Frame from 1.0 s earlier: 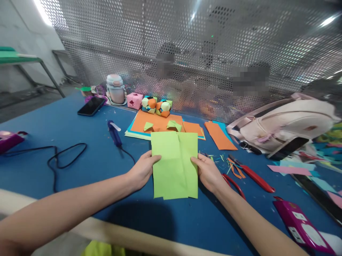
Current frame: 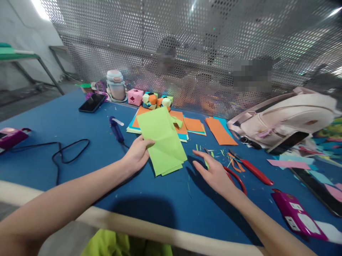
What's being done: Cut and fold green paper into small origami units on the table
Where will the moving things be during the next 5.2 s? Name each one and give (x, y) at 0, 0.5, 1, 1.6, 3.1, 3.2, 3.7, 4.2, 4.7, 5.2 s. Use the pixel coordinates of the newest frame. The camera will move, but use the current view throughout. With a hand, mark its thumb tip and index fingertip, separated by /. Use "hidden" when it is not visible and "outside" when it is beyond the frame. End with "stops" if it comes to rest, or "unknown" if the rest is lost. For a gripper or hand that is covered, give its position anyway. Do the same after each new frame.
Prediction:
stack of green paper strips: (162, 141) (166, 139) (169, 135) (172, 140) (182, 154) (182, 154) (182, 154) (182, 149) (182, 155) (182, 153)
left hand: (158, 143)/(159, 133) (164, 145)/(163, 130) (162, 143)/(164, 135) (164, 152)/(167, 141) (159, 147)/(163, 146) (160, 147)/(164, 146) (163, 147)/(166, 147) (165, 148)/(167, 145) (162, 150)/(164, 149) (163, 148)/(165, 143)
right hand: (195, 161)/(192, 153) (172, 147)/(171, 142) (176, 144)/(175, 143) (175, 151)/(173, 145) (200, 151)/(199, 150) (204, 149)/(202, 150) (194, 153)/(192, 144) (201, 151)/(195, 149) (198, 154)/(197, 143) (201, 151)/(201, 145)

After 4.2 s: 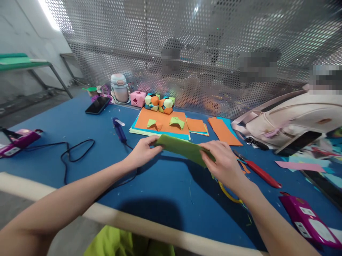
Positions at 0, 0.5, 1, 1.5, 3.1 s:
right hand: (201, 151)/(195, 149) (199, 154)/(198, 142) (202, 151)/(203, 145) (207, 152)/(203, 145) (251, 141)/(256, 141)

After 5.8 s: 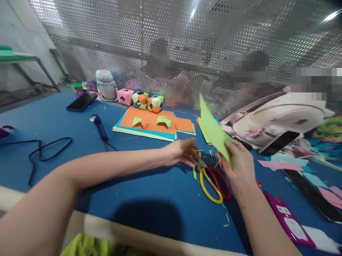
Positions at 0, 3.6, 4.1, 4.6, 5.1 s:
green paper sheet: (214, 130) (157, 171) (155, 173) (140, 178) (135, 161)
right hand: (224, 142)/(227, 142) (166, 164)/(169, 165) (160, 165)/(163, 166) (150, 167)/(150, 161) (183, 158)/(186, 156)

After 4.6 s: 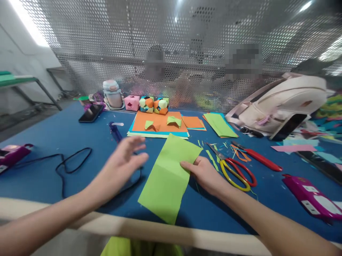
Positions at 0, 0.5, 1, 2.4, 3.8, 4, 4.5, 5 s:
green paper sheet: (170, 176) (160, 160) (170, 161) (174, 164) (171, 184) (169, 187) (168, 191) (167, 192)
left hand: (152, 160)/(148, 145) (158, 155)/(161, 152) (166, 154)/(169, 150) (164, 162)/(165, 157) (166, 167)/(173, 163) (167, 161)/(171, 163) (161, 160)/(167, 163) (158, 166)/(165, 166)
right hand: (179, 163)/(174, 159) (205, 151)/(207, 149) (188, 143)/(186, 145) (180, 161)/(179, 157) (189, 155)/(187, 155) (186, 158)/(184, 159) (181, 163)/(177, 162) (186, 165)/(177, 166)

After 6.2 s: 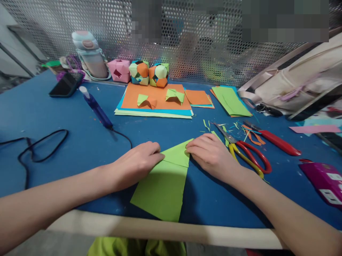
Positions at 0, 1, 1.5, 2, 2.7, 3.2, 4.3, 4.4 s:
left hand: (154, 158)/(160, 163) (151, 155)/(157, 158) (152, 155)/(158, 160) (152, 155)/(154, 163) (158, 162)/(166, 170) (158, 163)/(168, 166) (162, 139)/(158, 143) (161, 137)/(157, 141)
right hand: (192, 150)/(186, 155) (191, 153)/(187, 158) (191, 155)/(187, 161) (183, 163)/(188, 161) (184, 164)/(189, 163) (209, 144)/(203, 147) (186, 140)/(188, 137) (185, 142)/(185, 136)

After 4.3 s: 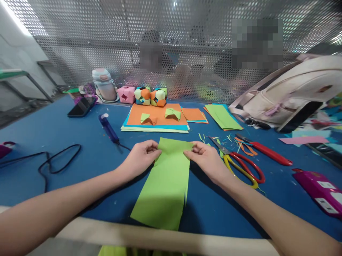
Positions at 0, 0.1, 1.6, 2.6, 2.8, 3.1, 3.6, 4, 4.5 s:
green paper sheet: (166, 183) (166, 182) (183, 181) (185, 188) (186, 189) (183, 185) (183, 178) (183, 184) (185, 195)
left hand: (162, 151)/(159, 155) (161, 149)/(158, 153) (159, 145)/(159, 149) (159, 143)/(161, 150) (161, 149)/(161, 151) (157, 147)/(158, 148) (157, 142)/(157, 144) (157, 146)/(156, 147) (157, 152)/(158, 155)
right hand: (182, 151)/(185, 149) (181, 153)/(182, 148) (182, 154)/(181, 156) (181, 167)/(170, 168) (181, 167)/(170, 167) (184, 165)/(172, 163) (181, 158)/(180, 155) (183, 168)/(174, 152) (178, 168)/(163, 166)

